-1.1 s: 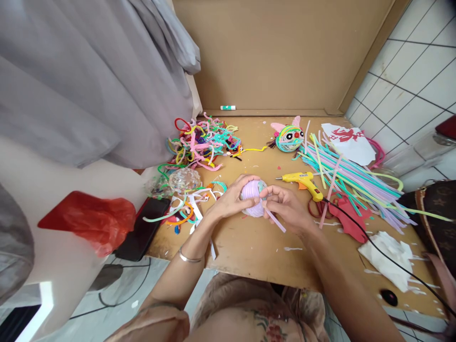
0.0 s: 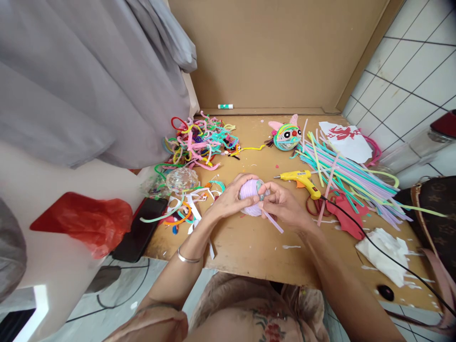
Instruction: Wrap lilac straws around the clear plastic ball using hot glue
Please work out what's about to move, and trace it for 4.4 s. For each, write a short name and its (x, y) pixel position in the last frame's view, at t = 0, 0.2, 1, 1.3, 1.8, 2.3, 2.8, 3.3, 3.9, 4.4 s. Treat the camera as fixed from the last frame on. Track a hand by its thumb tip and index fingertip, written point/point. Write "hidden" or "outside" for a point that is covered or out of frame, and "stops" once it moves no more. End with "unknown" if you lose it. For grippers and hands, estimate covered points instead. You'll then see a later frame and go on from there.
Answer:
right hand: (258, 206)/(262, 195) (259, 207)/(262, 195) (256, 204)/(263, 196) (269, 190)/(262, 188) (266, 192)/(252, 191) (266, 193)/(253, 191) (265, 194)/(253, 191) (264, 194)/(253, 190) (267, 193)/(253, 189) (258, 210)/(268, 210)

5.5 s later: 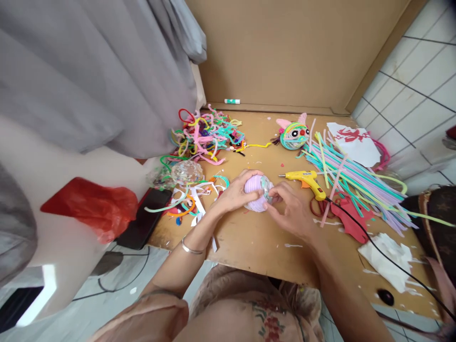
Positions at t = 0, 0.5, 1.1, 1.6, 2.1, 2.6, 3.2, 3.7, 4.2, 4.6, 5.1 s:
right hand: (267, 201)/(269, 198) (275, 200)/(274, 203) (273, 193)/(268, 188) (273, 191)/(264, 184) (273, 194)/(259, 186) (274, 195)/(259, 186) (273, 195)/(259, 187) (273, 196)/(257, 187) (272, 197)/(257, 188) (273, 196)/(259, 187) (273, 194)/(259, 184)

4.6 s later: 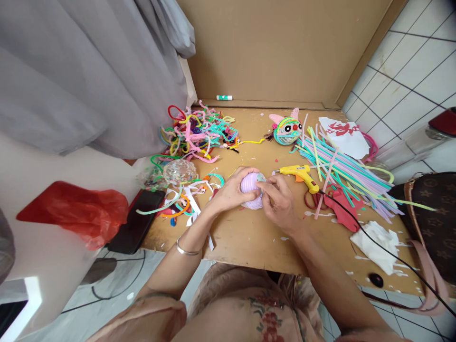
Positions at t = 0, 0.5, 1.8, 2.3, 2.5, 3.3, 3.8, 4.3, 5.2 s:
right hand: (267, 193)/(254, 185) (267, 192)/(254, 182) (268, 192)/(253, 182) (269, 192)/(254, 183) (268, 193)/(253, 184) (267, 191)/(256, 175) (267, 193)/(251, 185) stops

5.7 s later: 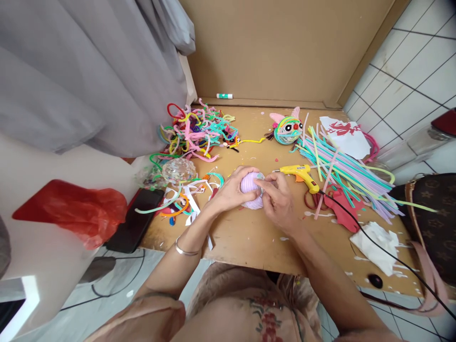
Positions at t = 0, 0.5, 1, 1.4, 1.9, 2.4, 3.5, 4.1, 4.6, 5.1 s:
clear plastic ball wrapped in lilac straws: (252, 190) (252, 191) (252, 189) (252, 188) (254, 186) (254, 184) (255, 180) (255, 190) stops
left hand: (256, 192)/(259, 173) (255, 193)/(259, 173) (256, 191)/(259, 172) (259, 187)/(256, 173) (262, 187)/(258, 186) (265, 201)/(258, 178) (258, 196)/(258, 169) (257, 205)/(261, 175) (249, 202)/(258, 175) (256, 206)/(256, 171)
right hand: (268, 193)/(252, 183) (267, 193)/(252, 187) (268, 192)/(253, 187) (269, 188)/(254, 182) (267, 187)/(260, 178) (268, 189)/(260, 180) (266, 185)/(262, 187) (266, 185)/(258, 184) (293, 175)/(309, 172) (294, 177)/(311, 174)

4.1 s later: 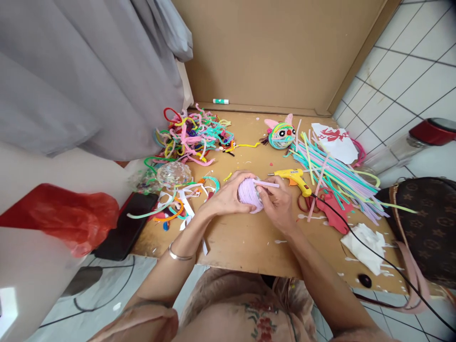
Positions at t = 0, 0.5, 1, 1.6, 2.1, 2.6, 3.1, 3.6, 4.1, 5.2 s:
clear plastic ball wrapped in lilac straws: (250, 194) (250, 194) (249, 191) (242, 180) (250, 188) stops
yellow hot glue gun: (294, 177) (292, 176) (291, 175) (291, 175) (295, 165) (287, 170) stops
left hand: (252, 209)/(256, 179) (244, 205)/(253, 179) (251, 209)/(251, 175) (238, 177)/(242, 163) (253, 197)/(250, 169) (252, 200)/(251, 172) stops
right hand: (260, 189)/(252, 188) (286, 179)/(302, 176) (288, 181)/(303, 177) (290, 181)/(303, 176) (290, 174)/(297, 170) (285, 181)/(294, 182) stops

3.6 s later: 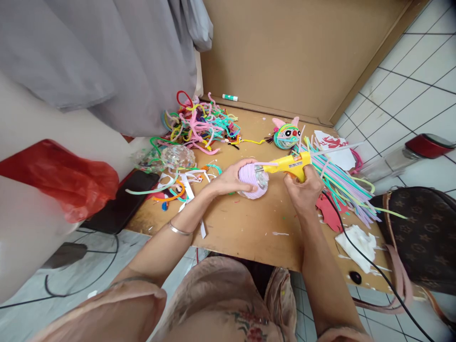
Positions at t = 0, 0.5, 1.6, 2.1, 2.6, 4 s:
yellow hot glue gun: (292, 165) (293, 165) (293, 165) (288, 175) hidden (292, 176)
right hand: (291, 175)/(297, 178) (291, 176)/(296, 177) (290, 175)/(298, 179) (284, 180)/(293, 179) (275, 178)/(268, 169) (263, 184)/(258, 184)

